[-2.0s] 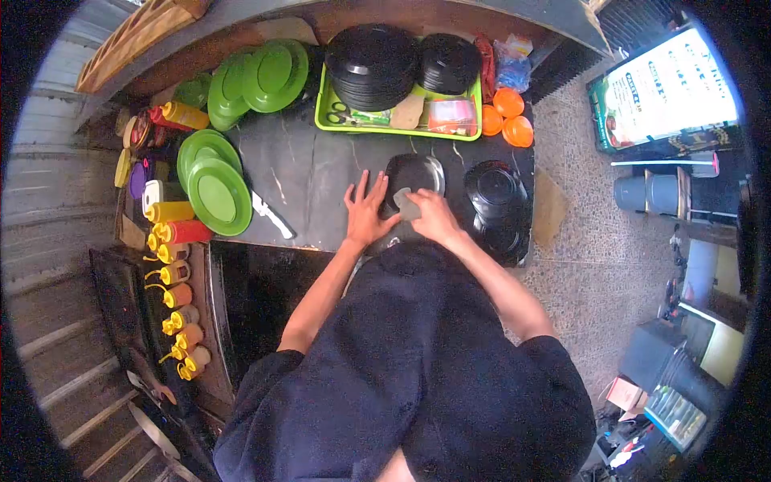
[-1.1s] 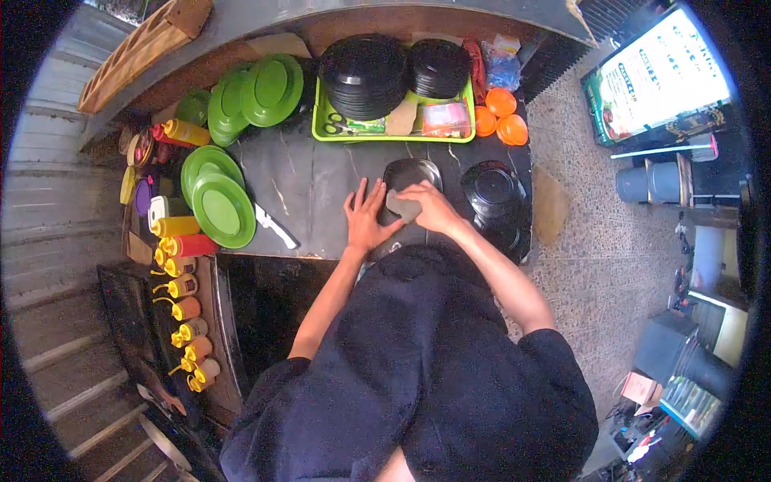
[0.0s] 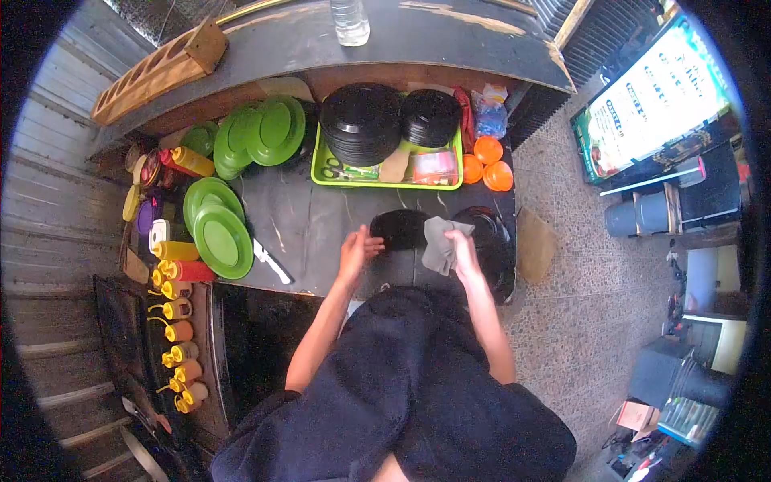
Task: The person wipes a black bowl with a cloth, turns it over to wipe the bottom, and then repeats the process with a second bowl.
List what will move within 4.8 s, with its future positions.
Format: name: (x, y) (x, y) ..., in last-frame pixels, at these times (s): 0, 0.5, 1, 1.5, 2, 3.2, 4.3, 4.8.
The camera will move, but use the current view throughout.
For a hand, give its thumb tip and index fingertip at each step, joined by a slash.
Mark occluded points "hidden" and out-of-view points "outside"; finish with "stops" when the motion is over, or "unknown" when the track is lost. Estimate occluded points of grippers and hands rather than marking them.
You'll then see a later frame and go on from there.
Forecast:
grey cloth: (442, 243) (462, 241) (462, 166) (454, 144) (450, 134) (496, 253) (411, 206) (384, 233)
small black bowl: (400, 230) (415, 209) (439, 135) (438, 126) (432, 127) (432, 110) stops
small black bowl: (484, 233) (484, 233) (484, 233) (484, 233) (484, 233) (477, 229) (401, 231) (402, 230)
left hand: (365, 226)/(371, 230) (388, 216)/(383, 202) (414, 140)/(409, 130) (416, 116)/(406, 113) (404, 110)/(405, 110) (456, 215)/(446, 209) (388, 256)/(371, 227) (393, 256)/(370, 224)
right hand: (448, 232)/(441, 232) (476, 232)/(458, 212) (469, 157)/(462, 155) (460, 132)/(455, 138) (457, 123)/(454, 127) (503, 242)/(504, 231) (412, 213)/(416, 197) (393, 237)/(379, 218)

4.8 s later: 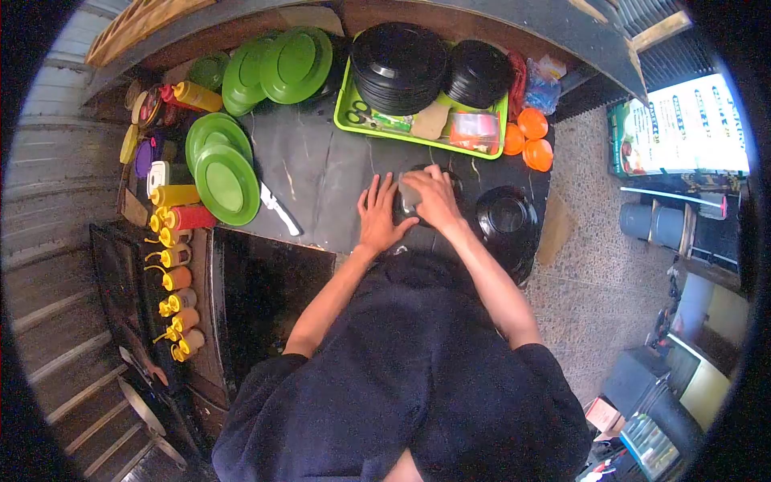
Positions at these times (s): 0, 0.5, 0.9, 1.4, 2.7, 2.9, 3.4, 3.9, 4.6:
grey cloth: (410, 195) (439, 168) (412, 185) (457, 203) (406, 226) (414, 234) (472, 188) (450, 209) (431, 185)
right hand: (420, 200)/(407, 178) (445, 182)/(432, 162) (425, 191)/(409, 170) (457, 212)/(462, 199) (418, 232)/(401, 215) (426, 237)/(408, 224) (469, 187)/(476, 170) (452, 217)/(459, 204) (433, 195)/(431, 173)

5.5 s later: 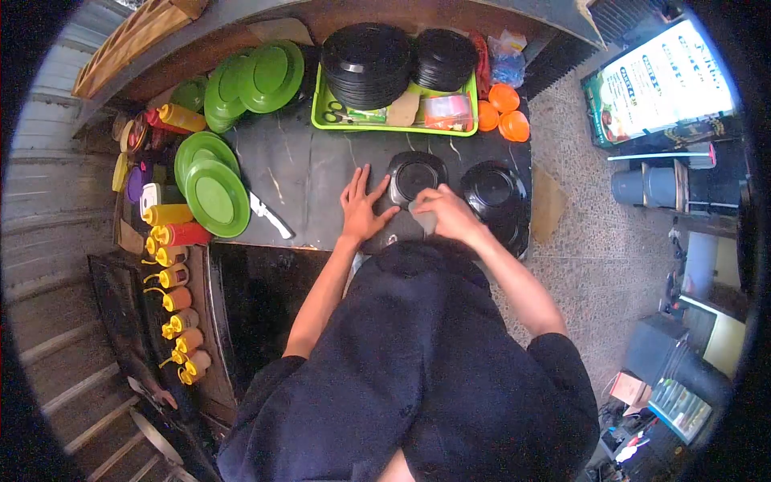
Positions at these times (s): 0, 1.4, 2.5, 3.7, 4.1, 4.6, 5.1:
grey cloth: (423, 216) (414, 176) (437, 218) (454, 217) (449, 181) (403, 177) (401, 205)
left hand: (397, 210)/(389, 178) (400, 209)/(390, 177) (397, 191)/(378, 170) (377, 195)/(374, 178) (390, 208)/(372, 176) (399, 220)/(375, 172) (400, 219)/(373, 173)
right hand: (438, 220)/(418, 212) (418, 183)/(408, 168) (434, 210)/(440, 194) (443, 205)/(438, 181) (444, 190)/(454, 155) (412, 192)/(406, 164) (409, 214)/(397, 196)

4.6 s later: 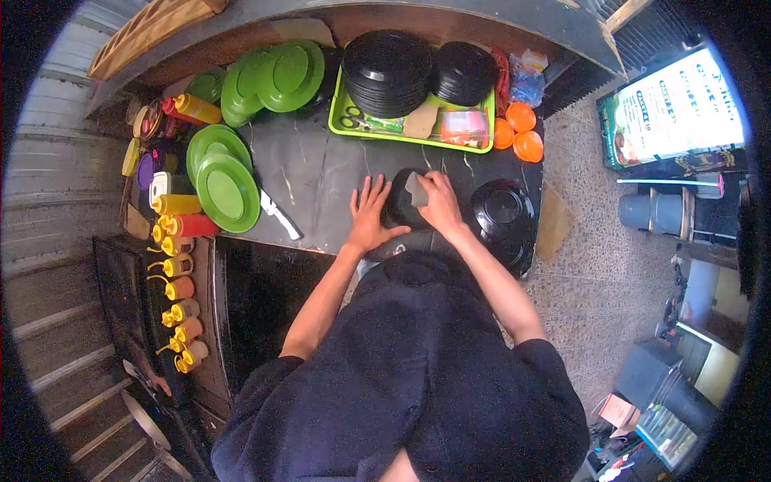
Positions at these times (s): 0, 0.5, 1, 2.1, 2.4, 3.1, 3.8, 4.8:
grey cloth: (416, 189) (411, 217) (402, 185) (411, 192) (405, 214) (435, 181) (411, 198) (459, 214)
left hand: (408, 231)/(388, 182) (409, 230)/(386, 183) (406, 229)/(393, 196) (407, 230)/(386, 187) (401, 229)/(387, 188) (409, 229)/(392, 186) (408, 228)/(393, 187) (397, 203)/(384, 191)
right hand: (423, 204)/(419, 176) (418, 226)/(408, 208) (419, 197)/(405, 169) (423, 204)/(412, 176) (417, 216)/(398, 197) (446, 189)/(434, 169) (413, 206)/(416, 194) (462, 206)/(457, 203)

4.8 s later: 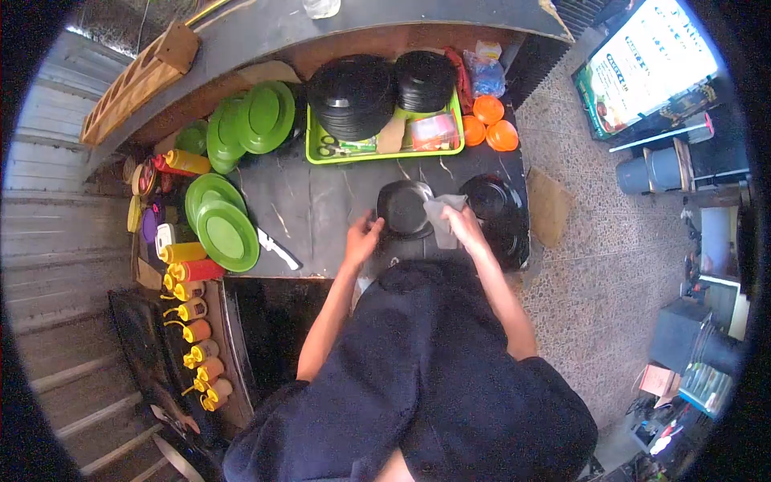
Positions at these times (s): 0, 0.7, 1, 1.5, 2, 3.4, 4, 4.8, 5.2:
grey cloth: (443, 217) (457, 215) (466, 216) (469, 169) (458, 87) (508, 165) (511, 231) (478, 209) (437, 216)
small black bowl: (405, 208) (402, 204) (410, 204) (426, 148) (425, 86) (424, 76) stops
small black bowl: (489, 200) (489, 200) (489, 200) (489, 200) (489, 200) (489, 200) (490, 201) (446, 200) (405, 212)
left hand: (382, 218)/(370, 209) (359, 201)/(365, 208) (387, 213)/(374, 197) (402, 154)/(391, 147) (415, 51)/(402, 49) (418, 150)/(423, 149) (475, 190)/(463, 175) (411, 189)/(413, 191) (373, 217)/(368, 210)
right hand: (443, 208)/(440, 206) (464, 210)/(441, 197) (476, 212)/(455, 193) (474, 168)/(462, 147) (459, 87)/(454, 75) (514, 164)/(500, 147) (515, 226)/(507, 216) (480, 211)/(473, 198) (438, 215)/(430, 211)

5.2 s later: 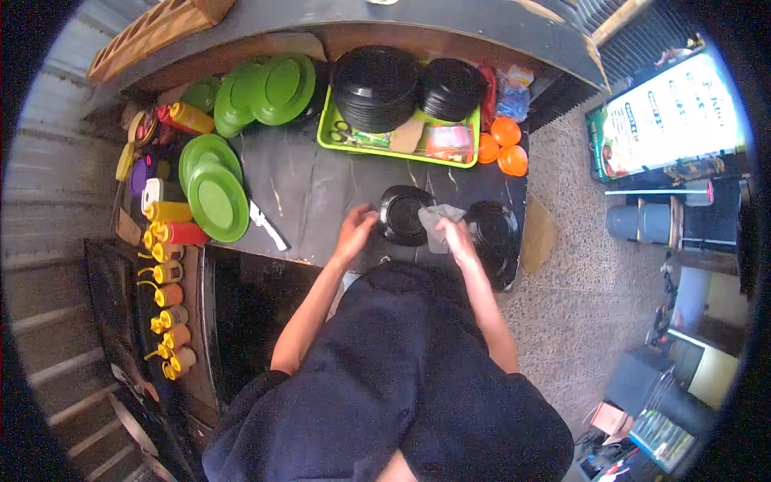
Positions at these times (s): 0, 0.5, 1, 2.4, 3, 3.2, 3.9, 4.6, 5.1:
grey cloth: (437, 225) (431, 202) (385, 197) (383, 201) (382, 235) (410, 206) (423, 217) (429, 227) (426, 180)
small black bowl: (406, 214) (403, 216) (401, 217) (398, 217) (401, 217) (402, 218) (402, 217) (404, 217) (401, 195)
left hand: (374, 213)/(368, 205) (392, 242)/(376, 200) (395, 244)/(372, 200) (385, 248)/(364, 202) (384, 247)/(367, 203) (389, 247)/(374, 206) (389, 246)/(375, 207) (392, 246)/(377, 208) (385, 226)/(380, 208)
right hand: (439, 225)/(432, 219) (433, 213)/(435, 193) (393, 205)/(380, 187) (395, 206)/(387, 187) (389, 243)/(378, 230) (412, 219)/(406, 201) (428, 224)/(417, 211) (430, 242)/(436, 226) (431, 191)/(432, 172)

